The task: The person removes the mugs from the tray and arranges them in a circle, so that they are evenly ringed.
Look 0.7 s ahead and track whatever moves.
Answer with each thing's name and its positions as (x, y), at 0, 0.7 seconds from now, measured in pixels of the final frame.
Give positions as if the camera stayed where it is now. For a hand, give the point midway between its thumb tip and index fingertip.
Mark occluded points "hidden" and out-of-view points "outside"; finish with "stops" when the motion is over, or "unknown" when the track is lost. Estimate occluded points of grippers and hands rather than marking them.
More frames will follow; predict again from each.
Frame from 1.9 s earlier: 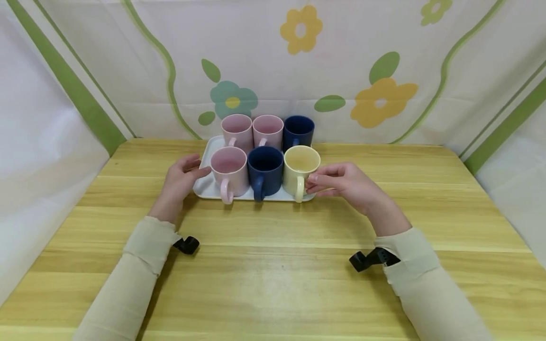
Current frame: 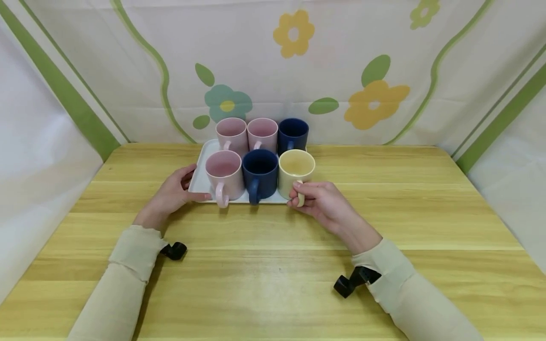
right hand: (294, 190) (305, 178)

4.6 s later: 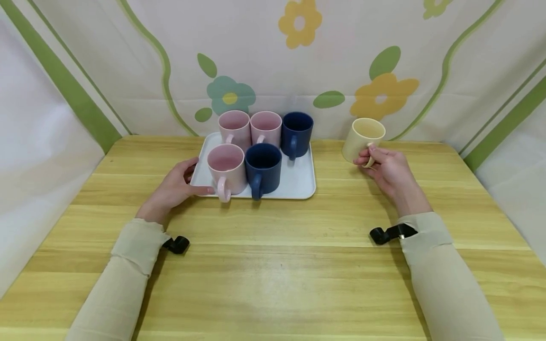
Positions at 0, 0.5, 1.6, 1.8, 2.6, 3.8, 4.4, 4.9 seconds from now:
right hand: (366, 149) (370, 147) (377, 140) (383, 135) (323, 144) (267, 183) (259, 191) (264, 191)

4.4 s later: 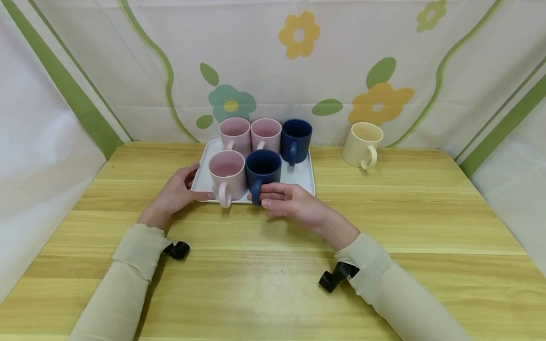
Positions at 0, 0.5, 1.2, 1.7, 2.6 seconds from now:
dark blue mug: (264, 174) (264, 175) (268, 177) (269, 175) (298, 148)
right hand: (259, 196) (264, 197) (272, 193) (275, 188) (301, 162)

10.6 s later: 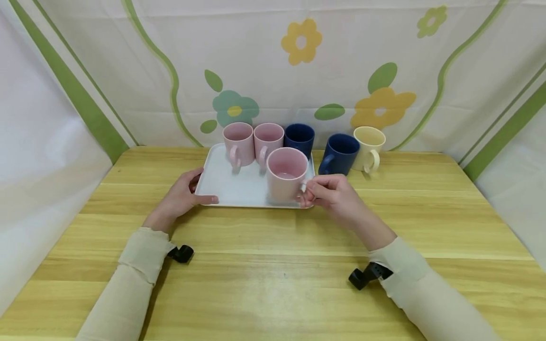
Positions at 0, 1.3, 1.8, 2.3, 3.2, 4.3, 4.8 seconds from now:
pink mug: (287, 174) (389, 182) (399, 182) (401, 178) (403, 172) (399, 162) (398, 160)
right hand: (308, 192) (424, 205) (434, 202) (434, 196) (434, 183) (424, 167) (421, 163)

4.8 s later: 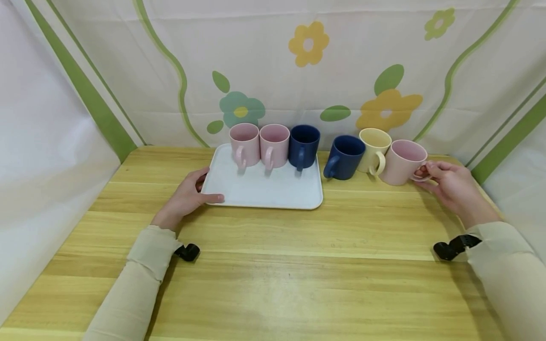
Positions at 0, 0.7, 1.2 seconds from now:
right hand: (427, 165) (445, 150) unknown

